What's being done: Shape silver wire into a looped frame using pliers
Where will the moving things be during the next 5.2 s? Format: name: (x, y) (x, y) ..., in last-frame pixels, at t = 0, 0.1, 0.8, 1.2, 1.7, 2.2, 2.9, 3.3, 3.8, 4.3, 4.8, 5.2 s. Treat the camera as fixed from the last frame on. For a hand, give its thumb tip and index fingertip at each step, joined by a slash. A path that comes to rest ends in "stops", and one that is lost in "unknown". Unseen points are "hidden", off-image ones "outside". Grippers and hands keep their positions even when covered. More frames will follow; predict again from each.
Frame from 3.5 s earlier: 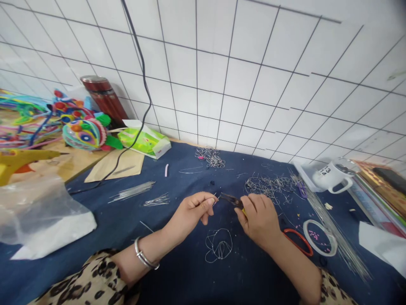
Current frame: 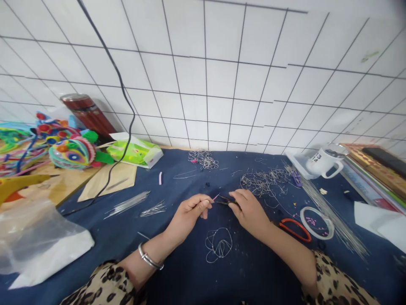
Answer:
silver wire loop with pink beads: (215, 198) (218, 201) (224, 195) (223, 197) (224, 200) (224, 200) (223, 202) (223, 203) (223, 204) (218, 200) (211, 195) (210, 197)
left hand: (210, 200)/(214, 204) (211, 201)/(216, 205) (215, 192)/(214, 194) (216, 196)/(216, 197) (218, 197)/(216, 198) (217, 198)/(216, 199) (217, 197)/(216, 199) (218, 198)/(217, 198) (218, 197)/(221, 195) (213, 193)/(215, 192) (207, 189)/(209, 189) (208, 189)/(209, 190)
right hand: (232, 204)/(229, 195) (235, 199)/(230, 189) (231, 190)/(227, 189) (229, 191)/(224, 192) (228, 193)/(223, 195) (229, 193)/(224, 195) (226, 196)/(222, 198) (227, 195)/(224, 199) (229, 194)/(224, 196) (230, 205)/(230, 192) (236, 211)/(232, 199) (227, 203)/(230, 198)

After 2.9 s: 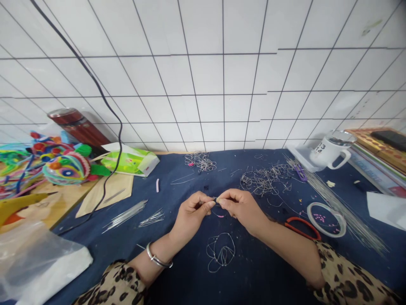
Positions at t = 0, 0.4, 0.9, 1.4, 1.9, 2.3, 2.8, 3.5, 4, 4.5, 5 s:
yellow-handled pliers: (232, 211) (232, 211) (232, 211) (232, 205) (230, 206) (228, 200) (226, 201) (225, 203) stops
silver wire loop with pink beads: (219, 208) (219, 209) (220, 210) (214, 205) (206, 201) (206, 203) (205, 206) (210, 211) (212, 213) (211, 214) (205, 214)
left hand: (213, 202)/(212, 204) (213, 204)/(213, 203) (214, 203)/(217, 199) (208, 199)/(211, 197) (202, 194)/(204, 194) (202, 195)/(204, 195) (205, 198)/(206, 200) (206, 200)/(209, 201) (206, 202)/(209, 206) (207, 202)/(210, 206) (208, 204)/(209, 209)
right hand: (221, 201)/(218, 203) (223, 200)/(220, 204) (225, 198)/(220, 200) (228, 209)/(228, 195) (236, 215)/(231, 202) (225, 207)/(228, 201) (223, 208)/(227, 197) (222, 210)/(227, 202) (225, 209)/(227, 201) stops

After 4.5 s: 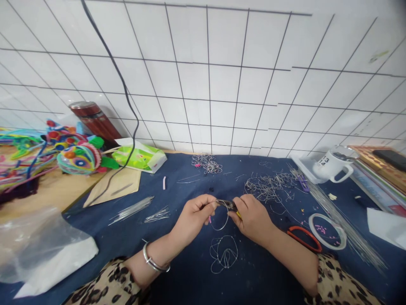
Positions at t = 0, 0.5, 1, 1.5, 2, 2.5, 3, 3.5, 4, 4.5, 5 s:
yellow-handled pliers: (233, 208) (234, 209) (234, 209) (235, 209) (235, 209) (235, 211) (235, 212) (238, 210) (240, 200) (231, 214) (231, 214)
silver wire loop with pink beads: (219, 215) (214, 215) (213, 215) (215, 212) (216, 215) (217, 218) (215, 218) (218, 216) (215, 205) (218, 209) (218, 207)
left hand: (217, 204)/(219, 207) (218, 205)/(218, 210) (219, 205)/(219, 210) (217, 205)/(218, 212) (218, 204)/(219, 211) (219, 206)/(221, 214) (220, 207)/(222, 216) (221, 207)/(225, 213) (209, 198)/(214, 198) (211, 206)/(216, 203) (213, 207)/(218, 200)
right hand: (231, 213)/(233, 203) (233, 214)/(235, 206) (233, 213)/(235, 209) (233, 213)/(234, 209) (232, 215)/(233, 208) (233, 217)/(235, 213) (233, 217)/(238, 218) (235, 214)/(240, 214) (237, 205)/(235, 211) (233, 211)/(228, 227) (232, 213)/(228, 227)

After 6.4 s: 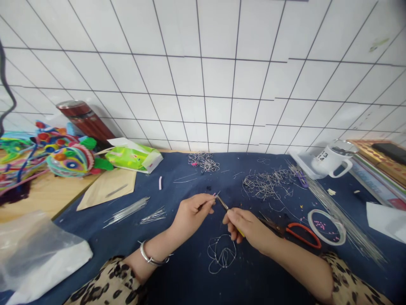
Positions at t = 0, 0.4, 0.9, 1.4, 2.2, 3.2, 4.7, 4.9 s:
left hand: (212, 203)/(216, 200) (210, 206)/(218, 200) (208, 206)/(218, 201) (207, 207)/(219, 204) (213, 203)/(217, 209) (207, 208)/(216, 205) (217, 206)/(218, 211) (217, 206)/(218, 210)
right hand: (229, 211)/(225, 224) (230, 212)/(229, 224) (229, 213)/(230, 226) (228, 216)/(234, 228) (228, 218)/(233, 221) stops

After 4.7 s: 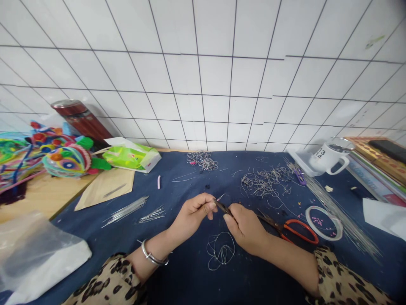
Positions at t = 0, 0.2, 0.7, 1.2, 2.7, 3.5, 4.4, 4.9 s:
silver wire loop with pink beads: (219, 198) (218, 197) (218, 201) (219, 203) (216, 207) stops
left hand: (215, 203)/(216, 209) (215, 203)/(216, 208) (211, 198)/(215, 198) (212, 198)/(214, 205) (210, 203)/(216, 200) (214, 201)/(214, 209) (210, 205)/(215, 204) (210, 205)/(214, 205)
right hand: (227, 216)/(232, 222) (228, 216)/(232, 221) (228, 214)/(233, 217) (227, 213)/(233, 215) (227, 212)/(233, 224) (228, 213)/(234, 218) (227, 213)/(233, 223) (227, 212)/(223, 226)

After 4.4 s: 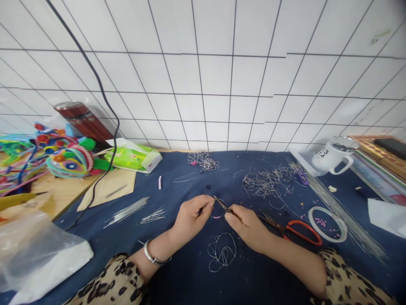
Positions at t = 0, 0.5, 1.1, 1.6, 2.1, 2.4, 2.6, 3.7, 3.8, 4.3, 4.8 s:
yellow-handled pliers: (228, 210) (227, 212) (227, 212) (228, 212) (228, 212) (228, 213) (228, 212) (232, 209) (231, 209) (237, 206) (238, 206)
silver wire loop with pink beads: (218, 209) (216, 209) (216, 205) (216, 204) (216, 205) (215, 203) (216, 205) (215, 215) (213, 215) (213, 210) (224, 236)
left hand: (211, 206)/(216, 205) (210, 206)/(214, 206) (211, 210)/(216, 205) (212, 210)/(216, 205) (210, 206)/(214, 203) (211, 207)/(214, 203) (211, 206)/(214, 202) (219, 205)/(217, 211) (219, 206)/(217, 212) (212, 204)/(212, 207) (223, 235)/(224, 235)
right hand: (228, 214)/(234, 224) (228, 213)/(225, 227) (228, 213)/(228, 228) (227, 214)/(229, 229) (228, 213)/(226, 228) (228, 213)/(228, 229) (228, 213)/(229, 229) (230, 214)/(232, 213) (229, 215)/(232, 214) (233, 211)/(238, 201) (228, 237)/(238, 233)

